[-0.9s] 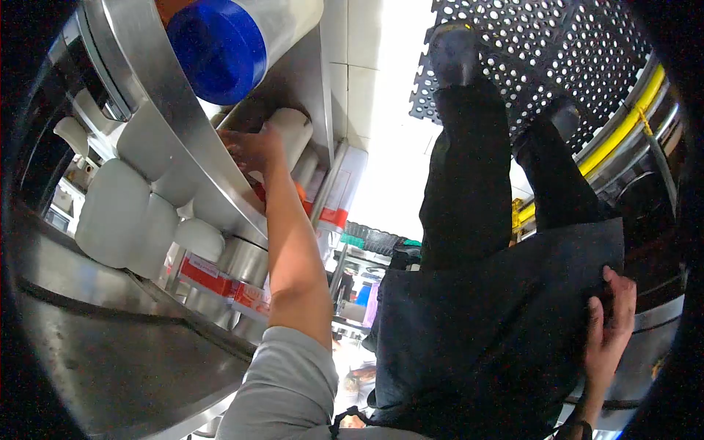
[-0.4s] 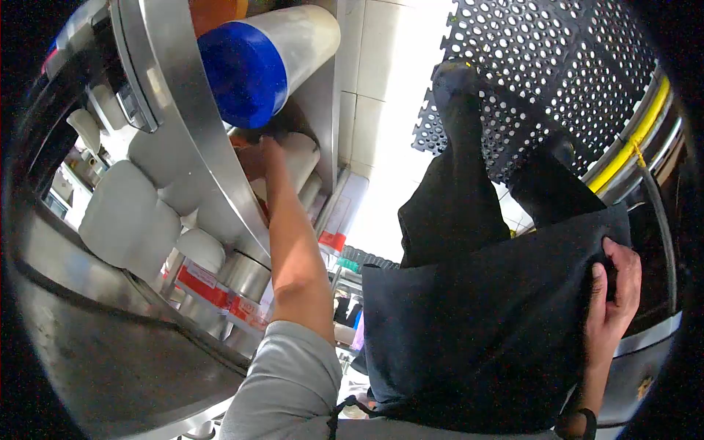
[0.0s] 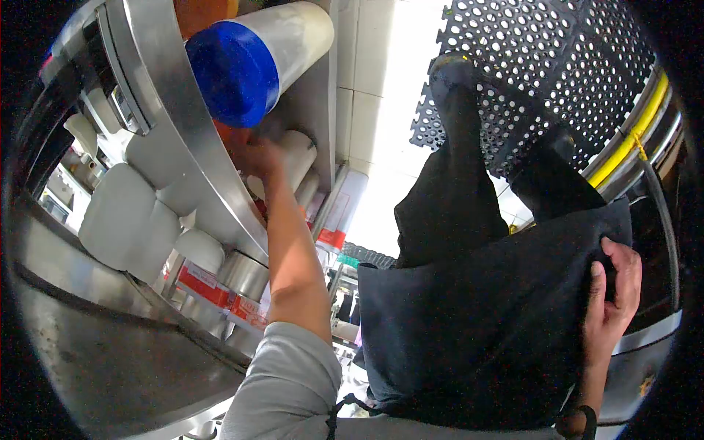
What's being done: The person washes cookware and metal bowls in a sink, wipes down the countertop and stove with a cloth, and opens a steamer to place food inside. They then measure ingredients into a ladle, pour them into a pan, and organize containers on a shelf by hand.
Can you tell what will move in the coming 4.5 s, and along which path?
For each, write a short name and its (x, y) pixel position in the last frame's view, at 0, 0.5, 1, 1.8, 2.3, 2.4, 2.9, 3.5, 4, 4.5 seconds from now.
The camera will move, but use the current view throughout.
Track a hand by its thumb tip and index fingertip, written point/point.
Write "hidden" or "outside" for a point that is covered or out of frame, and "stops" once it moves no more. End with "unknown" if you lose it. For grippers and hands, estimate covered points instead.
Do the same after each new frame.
plastic canister with orange lid: hidden hidden hidden (289, 215) (289, 215) (292, 208) (292, 203) (302, 207) (295, 213) (295, 213)
left hand: (252, 134)/(245, 133) (245, 136)/(235, 142) (273, 133)/(251, 135) (276, 186)/(283, 178) (306, 199)/(297, 205) (301, 206)/(291, 210) (288, 214)/(288, 209) (302, 219)/(307, 213) (270, 176)/(278, 178) (282, 148)/(259, 156)
right hand: (602, 265)/(608, 246) (602, 244)/(609, 226) (587, 282)/(594, 266) (615, 108)/(611, 82) (591, 53)/(584, 33) (590, 47)/(583, 28) (582, 40)/(575, 23) (587, 45)/(583, 29) (599, 59)/(595, 42) (597, 59)/(593, 44)

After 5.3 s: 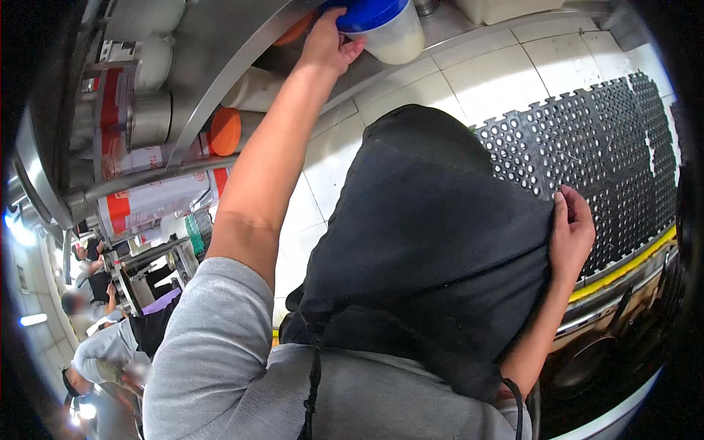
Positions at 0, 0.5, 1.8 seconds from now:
large translucent tub with blue lid: (383, 24) (309, 70) (317, 77)
left hand: (336, 11)/(342, 16) (268, 74)/(270, 80) outside/(361, 3)

